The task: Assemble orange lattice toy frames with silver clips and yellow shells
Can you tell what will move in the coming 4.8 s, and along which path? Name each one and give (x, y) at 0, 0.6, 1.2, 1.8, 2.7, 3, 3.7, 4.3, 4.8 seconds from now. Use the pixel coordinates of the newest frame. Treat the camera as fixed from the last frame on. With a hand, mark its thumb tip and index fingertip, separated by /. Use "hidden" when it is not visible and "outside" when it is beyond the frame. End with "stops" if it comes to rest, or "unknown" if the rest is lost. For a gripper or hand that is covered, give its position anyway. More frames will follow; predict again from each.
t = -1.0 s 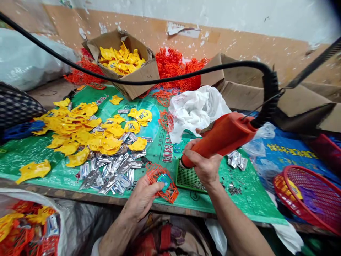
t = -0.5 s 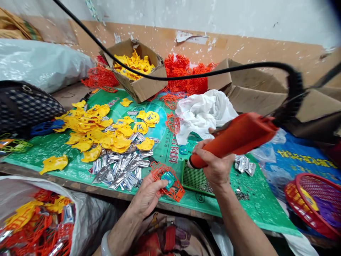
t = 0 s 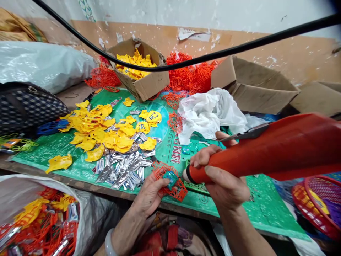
red electric screwdriver: hidden (256, 148) (277, 157) (242, 138) (236, 137) (268, 144) (243, 149) (241, 147) hidden
right hand: (203, 166)/(216, 143) (196, 167)/(206, 144) (193, 172)/(197, 167) (199, 150)/(203, 154) (197, 148)/(203, 150) (216, 162)/(228, 145) (206, 175)/(217, 149) (202, 170)/(213, 141) (192, 178)/(197, 154)

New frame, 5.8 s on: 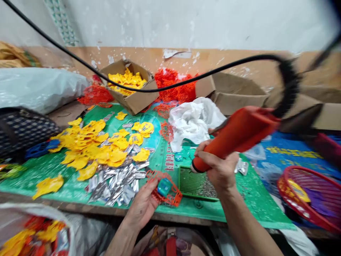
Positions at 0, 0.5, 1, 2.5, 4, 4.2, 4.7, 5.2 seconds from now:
red electric screwdriver: (235, 137) (235, 123) (231, 111) stops
orange lattice frame with teal piece: (165, 188) (167, 187) (167, 202) (163, 199) (165, 196) (166, 198) (169, 196) (168, 192)
silver clip: hidden hidden (236, 165) (191, 183) (172, 203) (172, 204) (174, 206) (173, 209)
left hand: (159, 179)/(162, 175) (165, 183)/(163, 172) (163, 190)/(165, 181) (164, 196)/(164, 182) (156, 207)/(153, 180) (169, 210)/(174, 190) (171, 206)/(172, 196) (170, 211)/(177, 210)
right hand: (196, 151)/(203, 150) (200, 145)/(206, 132) (236, 167)/(229, 160) (193, 186)/(192, 195) (173, 209)/(169, 200) (171, 213)/(166, 208) (174, 208)/(174, 207) (177, 210)/(181, 205)

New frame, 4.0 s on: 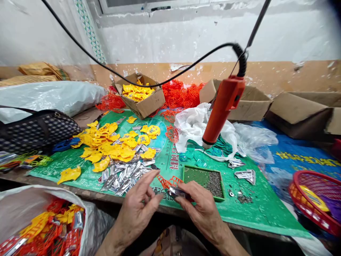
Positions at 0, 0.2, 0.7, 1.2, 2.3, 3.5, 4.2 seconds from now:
orange lattice frame with teal piece: (170, 185) (171, 187) (174, 186) (173, 181) (186, 192) (183, 196) (184, 189)
left hand: (162, 194)/(160, 171) (174, 197)/(179, 181) (176, 194)/(176, 187) (174, 198)/(181, 197) (177, 211)/(189, 207) (179, 214)/(188, 212) (171, 204)/(178, 197)
right hand: (178, 197)/(174, 189) (175, 200)/(171, 195) (178, 197)/(178, 195) (181, 197)/(185, 193) (192, 212)/(194, 208) (188, 214)/(192, 211) (191, 207)/(189, 204)

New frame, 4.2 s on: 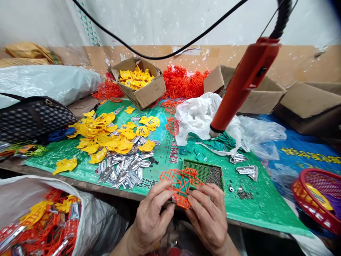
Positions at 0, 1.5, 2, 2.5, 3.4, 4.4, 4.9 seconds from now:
red electric screwdriver: (243, 87) (243, 87) (243, 87) (243, 87) (222, 108) (209, 124) (212, 124)
orange lattice frame with teal piece: (182, 186) hidden hidden (161, 212) (164, 186) (169, 174) (169, 180)
silver clip: hidden hidden hidden (164, 195) (163, 177) (168, 177) (168, 175)

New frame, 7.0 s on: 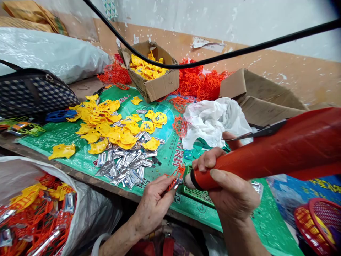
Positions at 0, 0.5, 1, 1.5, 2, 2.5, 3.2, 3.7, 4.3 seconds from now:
red electric screwdriver: (272, 151) (272, 149) (274, 153) (271, 162) (276, 170) (299, 152) (236, 146) (233, 146) (257, 142)
orange lattice frame with teal piece: (176, 178) (178, 178) (179, 185) (177, 192) (171, 199) (171, 185) (176, 185) (177, 186) (179, 189)
silver clip: (177, 183) (178, 185) (178, 187) (177, 186) (174, 189) (171, 178) (172, 180) (174, 183) (176, 185)
left hand: (176, 186)/(184, 186) (177, 187)/(183, 195) (179, 188)/(183, 198) (183, 192)/(187, 193) (177, 195)/(180, 194) (179, 185)/(182, 180) (179, 181)/(172, 182) (179, 181)/(172, 183) (180, 183)/(180, 185)
right hand: (213, 170)/(229, 138) (212, 169)/(227, 136) (214, 171)/(228, 138) (206, 175)/(221, 142) (194, 182)/(213, 152) (212, 162)/(227, 149) (200, 154)/(205, 153) (199, 154)/(203, 154) (208, 153)/(214, 152)

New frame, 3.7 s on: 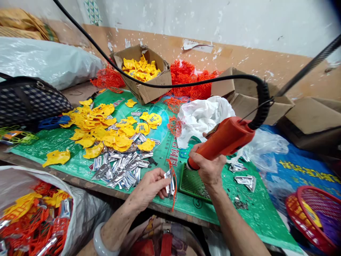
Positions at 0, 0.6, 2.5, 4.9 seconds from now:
red electric screwdriver: (222, 142) (241, 136) (253, 175) (288, 100)
orange lattice frame with teal piece: (173, 184) (174, 187) hidden (164, 204)
left hand: (174, 179)/(168, 182) (175, 181)/(176, 184) unknown
right hand: (191, 152)/(195, 151) (199, 150)/(204, 149) (178, 185)/(183, 190) (178, 207)/(171, 203)

